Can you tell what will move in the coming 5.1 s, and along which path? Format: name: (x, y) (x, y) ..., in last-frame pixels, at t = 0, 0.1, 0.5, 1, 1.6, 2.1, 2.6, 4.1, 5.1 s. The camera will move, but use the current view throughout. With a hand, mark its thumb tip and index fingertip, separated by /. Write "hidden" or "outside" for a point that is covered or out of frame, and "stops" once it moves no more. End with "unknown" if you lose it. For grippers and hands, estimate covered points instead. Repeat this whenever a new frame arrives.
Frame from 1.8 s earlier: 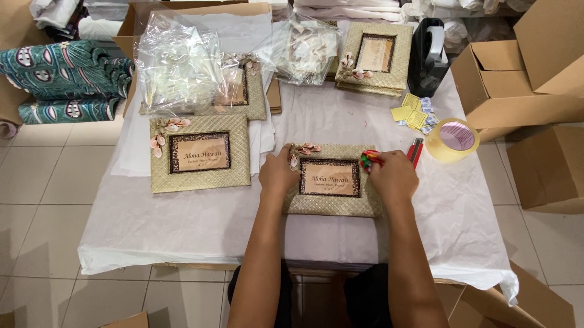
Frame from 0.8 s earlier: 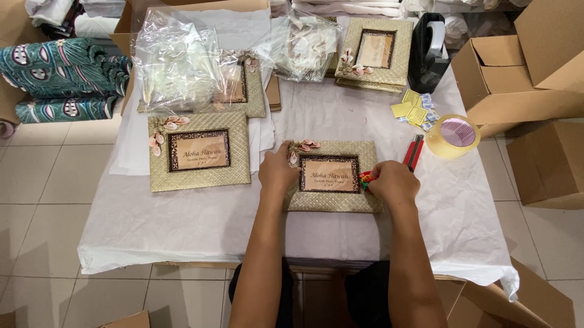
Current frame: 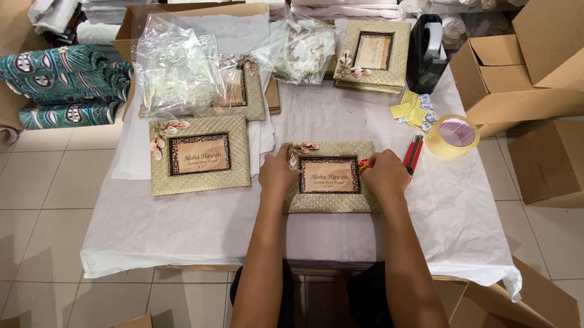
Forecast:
small red multicolored cloth: (364, 164) (363, 167) (364, 175) (364, 180) (366, 156) (366, 169) (365, 181) (363, 171) (363, 168)
right hand: (370, 171)/(367, 168) (369, 173)/(367, 170) (369, 183)/(368, 182) (365, 188)/(369, 183) (368, 164)/(364, 161) (369, 178)/(366, 174) (371, 188)/(366, 186) (367, 179)/(367, 175) (366, 174)/(366, 171)

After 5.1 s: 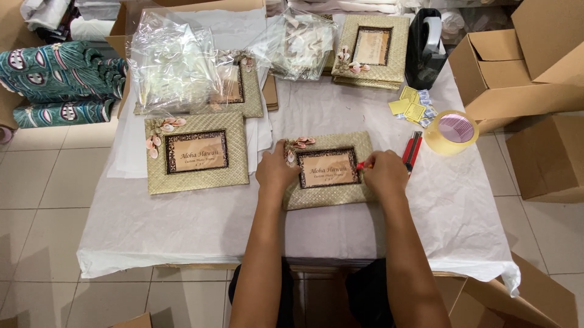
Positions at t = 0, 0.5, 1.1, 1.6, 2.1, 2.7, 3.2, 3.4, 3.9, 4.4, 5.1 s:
small red multicolored cloth: (363, 165) (373, 162) (347, 177) (351, 176) (316, 184) (346, 176) (335, 182) (332, 185) (341, 181) (347, 176) (324, 184)
left hand: (298, 167)/(283, 142) (310, 202)/(289, 174) (298, 206)/(289, 199) (302, 200)/(291, 197) (304, 199)/(289, 197) (304, 205)/(291, 198) (305, 201)/(291, 196) stops
right hand: (366, 171)/(366, 168) (372, 169)/(375, 161) (345, 187)/(348, 182) (330, 193)/(325, 183) (318, 189)/(317, 186) (352, 183)/(352, 179) (343, 191)/(343, 186) (332, 195)/(339, 186) (342, 187)/(342, 179) (348, 184)/(349, 180) (327, 192)/(329, 187)

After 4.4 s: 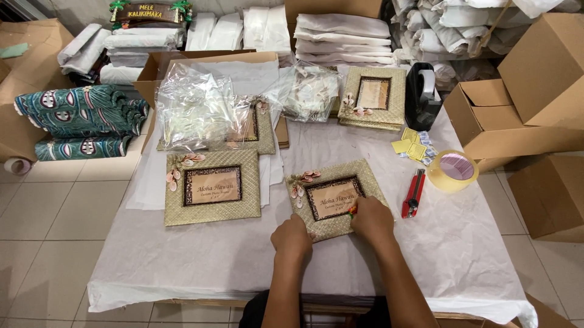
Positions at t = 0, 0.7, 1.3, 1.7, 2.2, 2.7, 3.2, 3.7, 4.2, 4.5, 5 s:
small red multicolored cloth: (353, 210) (332, 218) (364, 209) (349, 218) (324, 223) (359, 215) (338, 218) (318, 220) (362, 214) (351, 214) (326, 218)
right hand: (355, 218)/(355, 214) (335, 226)/(337, 221) (364, 218)/(369, 210) (349, 225)/(355, 220) (326, 230)/(332, 220) (363, 218)/(366, 211) (339, 226)/(346, 218) (321, 229)/(323, 222) (368, 217)/(369, 211) (352, 223)/(358, 214) (331, 226)/(328, 222)

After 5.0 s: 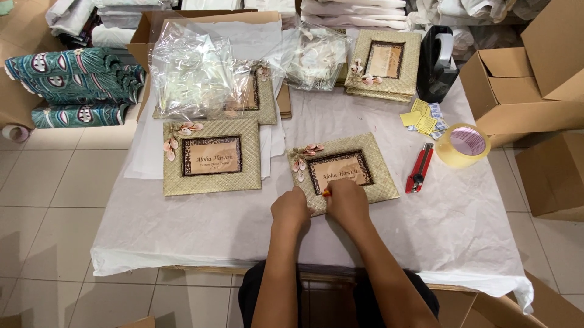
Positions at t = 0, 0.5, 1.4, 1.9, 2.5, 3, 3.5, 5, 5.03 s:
small red multicolored cloth: (327, 192) (350, 190) (334, 200) (318, 200) (355, 192) (332, 198) (368, 192) (356, 193) (353, 194)
right hand: (331, 199)/(329, 196) (353, 190)/(352, 183) (337, 199)/(338, 194) (323, 201)/(320, 197) (358, 195)/(356, 190) (334, 201)/(333, 195) (374, 191)/(372, 183) (360, 195)/(359, 188) (357, 196)/(356, 189)

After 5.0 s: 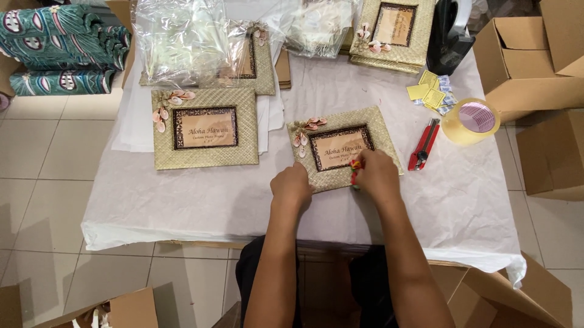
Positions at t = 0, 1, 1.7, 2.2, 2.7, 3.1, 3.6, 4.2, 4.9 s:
small red multicolored cloth: (355, 170) (360, 172) (326, 178) (356, 173) (322, 172) (354, 164) (344, 170) (330, 175) (346, 166)
right hand: (359, 173)/(358, 165) (369, 171)/(367, 163) (330, 180)/(328, 173) (365, 172)/(364, 164) (327, 178)/(326, 172) (364, 161)/(362, 157) (349, 172)/(348, 168) (339, 173)/(335, 167) (349, 174)/(348, 169)

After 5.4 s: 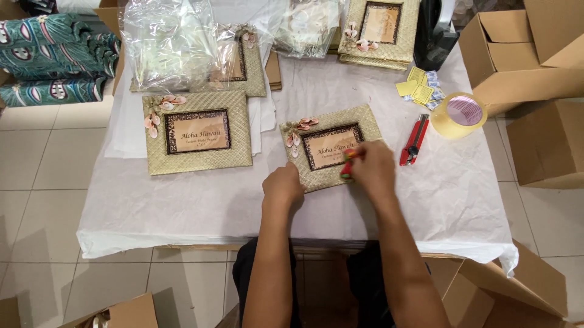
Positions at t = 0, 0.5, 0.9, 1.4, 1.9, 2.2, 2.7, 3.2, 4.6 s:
small red multicolored cloth: (349, 163) (346, 168) (323, 169) (317, 174) (355, 164) (341, 167) (327, 172) (342, 171) (317, 159)
left hand: (303, 189)/(290, 177) (303, 189)/(291, 177) (303, 190)/(291, 176) (301, 190)/(290, 175) (299, 190)/(288, 173) (297, 189)/(289, 174) (295, 190)/(289, 174) (298, 189)/(289, 172) (314, 178)/(312, 164)
right hand: (357, 160)/(355, 156) (350, 171)/(350, 166) (328, 175)/(328, 170) (320, 173)/(317, 167) (362, 167)/(359, 161) (346, 170)/(345, 165) (331, 174)/(331, 168) (348, 170)/(349, 164) (337, 181)/(340, 169)

